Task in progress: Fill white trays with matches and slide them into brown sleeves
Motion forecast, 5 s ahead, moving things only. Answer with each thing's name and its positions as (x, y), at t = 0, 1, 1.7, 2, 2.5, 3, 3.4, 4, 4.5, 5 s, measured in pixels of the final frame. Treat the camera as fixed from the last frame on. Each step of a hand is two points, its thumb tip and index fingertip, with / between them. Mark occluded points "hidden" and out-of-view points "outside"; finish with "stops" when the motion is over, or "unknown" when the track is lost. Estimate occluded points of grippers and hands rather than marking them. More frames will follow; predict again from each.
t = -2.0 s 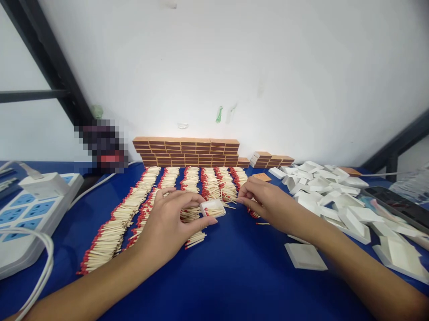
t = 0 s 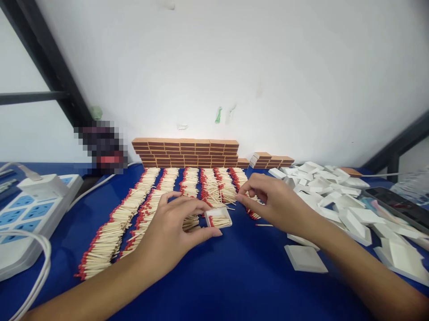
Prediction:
white match tray: (219, 218) (220, 220) (218, 218) (215, 215) (213, 208) (204, 196) (204, 198) (207, 201) (219, 217) (196, 183)
red-tipped match: hidden hidden hidden hidden hidden hidden (217, 222) (219, 224) (219, 207) hidden
left hand: (220, 232)/(210, 212) (222, 235)/(212, 213) (220, 232)/(210, 212) (217, 229)/(207, 209) (213, 220)/(204, 202) (205, 205)/(193, 193) (205, 209)/(194, 195) (207, 210)/(198, 198) (221, 231)/(212, 210) (201, 193)/(188, 184)
right hand: (237, 195)/(242, 201) (242, 201)/(245, 206) (241, 205)/(244, 212) (243, 193)/(246, 198) (237, 193)/(238, 201) (221, 219)/(222, 223) (225, 218)/(229, 223) (228, 220)/(231, 226) (228, 209)/(229, 211) (226, 207)/(227, 211)

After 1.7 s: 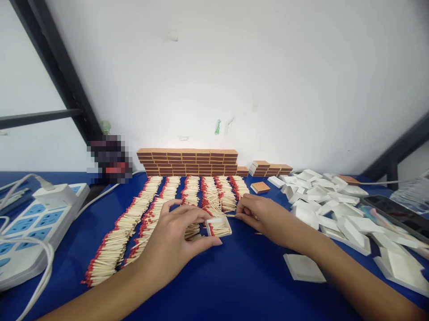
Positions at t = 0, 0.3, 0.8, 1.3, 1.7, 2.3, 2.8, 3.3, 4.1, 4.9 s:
white match tray: (219, 226) (216, 224) (214, 217) (205, 205) (206, 207) (208, 209) (219, 226) (198, 193) (205, 206) (213, 215)
red-tipped match: hidden hidden hidden hidden (218, 230) (220, 233) (219, 215) hidden hidden hidden
left hand: (220, 241)/(211, 220) (218, 237)/(208, 218) (214, 228)/(205, 211) (206, 214)/(195, 202) (206, 217)/(196, 204) (208, 218)/(200, 207) (221, 240)/(213, 218) (202, 203)/(190, 194) (208, 215)/(196, 204) (214, 226)/(204, 210)
right hand: (241, 214)/(244, 221) (243, 202)/(245, 207) (236, 202)/(238, 210) (222, 227)/(223, 232) (226, 226)/(229, 232) (228, 228)/(232, 234) (227, 217)/(229, 220) (226, 216)/(227, 220) (235, 208)/(240, 214) (232, 208)/(231, 211)

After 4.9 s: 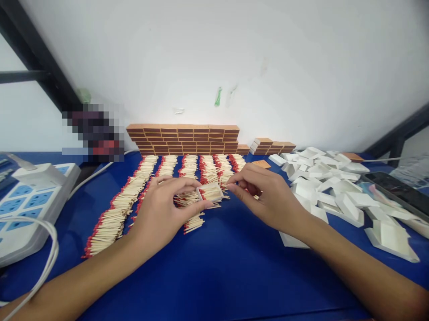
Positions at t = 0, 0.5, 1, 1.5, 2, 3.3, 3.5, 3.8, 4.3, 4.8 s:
white match tray: (210, 193) (202, 184) (202, 185) (203, 187) (204, 190) (208, 192) (203, 185) stops
left hand: (211, 203)/(201, 188) (206, 192)/(193, 181) (205, 193)/(193, 183) (206, 195)/(194, 184) (207, 198)/(196, 186) (210, 201)/(199, 187) (207, 194)/(194, 183) stops
right hand: (230, 185)/(229, 189) (227, 196)/(227, 197) (232, 193)/(235, 198) (228, 200)/(232, 205) (234, 189)/(237, 194) (229, 189)/(229, 192) (228, 198)/(213, 197) (226, 199)/(227, 202) (227, 199)/(230, 203) (233, 193)/(237, 199)

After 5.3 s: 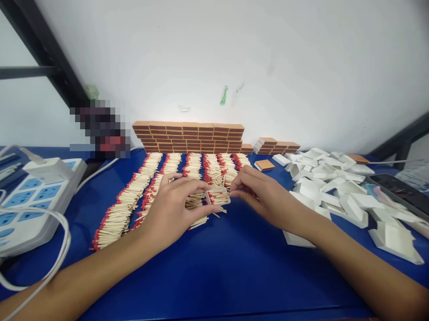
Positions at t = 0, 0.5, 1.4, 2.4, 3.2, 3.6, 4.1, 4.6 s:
white match tray: (218, 197) (221, 204) (211, 185) (212, 186) (217, 195) (214, 191) (212, 187) (212, 187)
left hand: (221, 211)/(211, 192) (223, 216)/(217, 195) (214, 194)/(201, 182) (212, 195)/(202, 184) (219, 207)/(209, 191) (216, 201)/(205, 187) (215, 197)/(203, 183) (215, 197)/(203, 184)
right hand: (234, 191)/(236, 195) (230, 201)/(227, 202) (233, 197)/(232, 197) (229, 201)/(231, 207) (237, 187)/(239, 191) (231, 191)/(233, 194) (229, 205)/(232, 211) (228, 205)/(234, 209)

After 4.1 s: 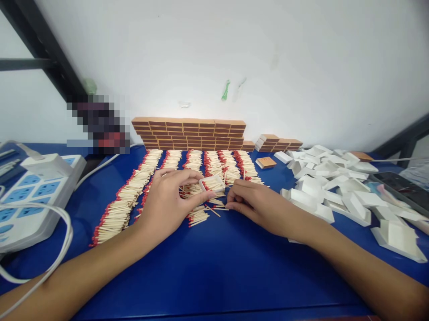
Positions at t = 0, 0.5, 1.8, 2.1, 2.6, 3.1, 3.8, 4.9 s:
white match tray: (212, 184) (212, 184) (211, 184) (216, 191) (221, 193) (211, 182) stops
red-tipped match: hidden (220, 204) (239, 190) (236, 190) (235, 191) (237, 192) hidden hidden
left hand: (215, 194)/(203, 180) (215, 194)/(203, 181) (214, 194)/(202, 181) (220, 202)/(208, 187) (221, 205)/(212, 187) (215, 191)/(201, 179) stops
right hand: (229, 203)/(232, 208) (229, 202)/(234, 206) (241, 180)/(250, 188) (236, 183)/(243, 190) (235, 182)/(238, 186) (244, 187)/(239, 192) (220, 203)/(225, 208) (240, 195)/(227, 198)

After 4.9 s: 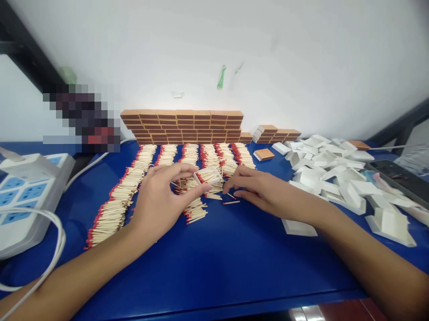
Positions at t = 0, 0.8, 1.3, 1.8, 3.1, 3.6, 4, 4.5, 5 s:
white match tray: (208, 177) (210, 178) (211, 181) (212, 185) (217, 190) (221, 192) (213, 181) stops
red-tipped match: (231, 202) (231, 202) (231, 202) (232, 187) hidden hidden hidden hidden hidden
left hand: (209, 187)/(197, 175) (212, 189)/(198, 176) (211, 192)/(201, 179) (212, 195)/(201, 180) (218, 204)/(209, 185) (221, 206)/(212, 186) (215, 193)/(201, 178) stops
right hand: (237, 191)/(224, 194) (237, 192)/(244, 198) (229, 206)/(236, 205) (237, 183)/(240, 189) (240, 169)/(245, 176) (239, 173)/(239, 179) (241, 182)/(244, 189) (237, 183)/(240, 186) (238, 183)/(243, 189)

